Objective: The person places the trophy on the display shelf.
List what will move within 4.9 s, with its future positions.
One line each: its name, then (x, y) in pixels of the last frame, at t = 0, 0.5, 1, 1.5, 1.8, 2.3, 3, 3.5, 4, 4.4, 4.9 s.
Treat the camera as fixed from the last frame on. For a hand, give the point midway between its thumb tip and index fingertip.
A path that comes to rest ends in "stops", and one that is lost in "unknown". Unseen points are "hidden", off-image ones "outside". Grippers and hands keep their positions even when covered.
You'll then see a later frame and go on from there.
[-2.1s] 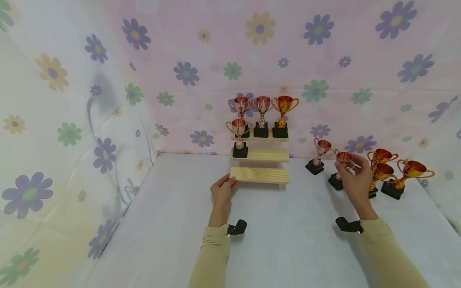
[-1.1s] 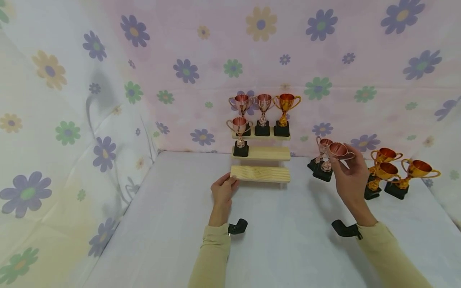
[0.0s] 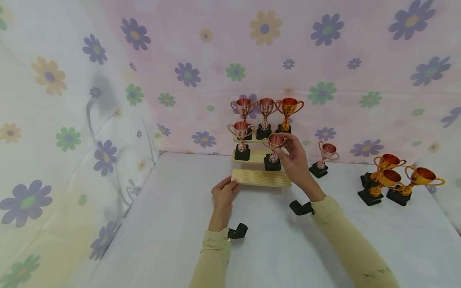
small rose-bronze trophy: (274, 151) (268, 149) (265, 147) (263, 143) stops
right hand: (273, 142) (266, 138) (263, 135) (261, 131) (260, 130) (260, 129) (285, 144) (340, 144) (344, 153) (337, 153) (330, 151)

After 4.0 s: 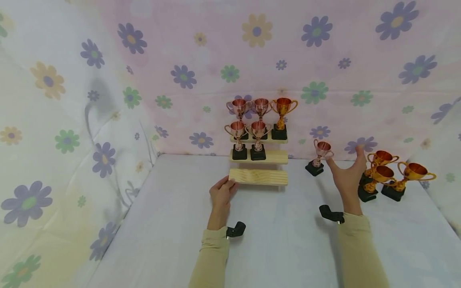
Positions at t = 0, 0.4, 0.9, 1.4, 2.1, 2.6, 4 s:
small rose-bronze trophy: (319, 158) (319, 158) (319, 158) (319, 158) (311, 158) (306, 150) (277, 142)
right hand: (338, 151) (332, 151) (325, 149) (318, 148) (308, 149) (305, 141) (273, 132)

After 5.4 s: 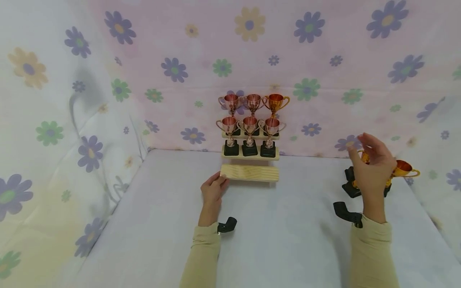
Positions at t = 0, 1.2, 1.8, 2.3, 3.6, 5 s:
small gold trophy: (358, 182) (362, 180) (350, 180) (309, 169) (248, 161) (232, 158)
right hand: (351, 140) (362, 163) (346, 167) (309, 159) (242, 151) (225, 148)

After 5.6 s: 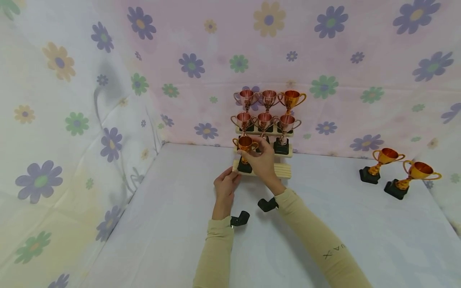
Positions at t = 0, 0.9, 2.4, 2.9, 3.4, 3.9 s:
small gold trophy: (408, 180) (408, 180) (412, 181) (411, 186) (388, 198) (333, 198)
right hand: (239, 144) (378, 141) (431, 165) (414, 174) (386, 191) (331, 192)

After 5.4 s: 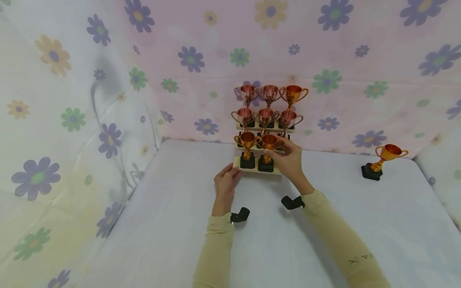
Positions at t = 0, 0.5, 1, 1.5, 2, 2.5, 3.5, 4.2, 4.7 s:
small gold trophy: (382, 162) (382, 162) (382, 162) (382, 162) (382, 162) (379, 161) (317, 159) (294, 158) (290, 158)
right hand: (263, 143) (262, 143) (295, 144) (391, 142) (390, 152) (375, 147) (311, 151) (291, 149) (287, 146)

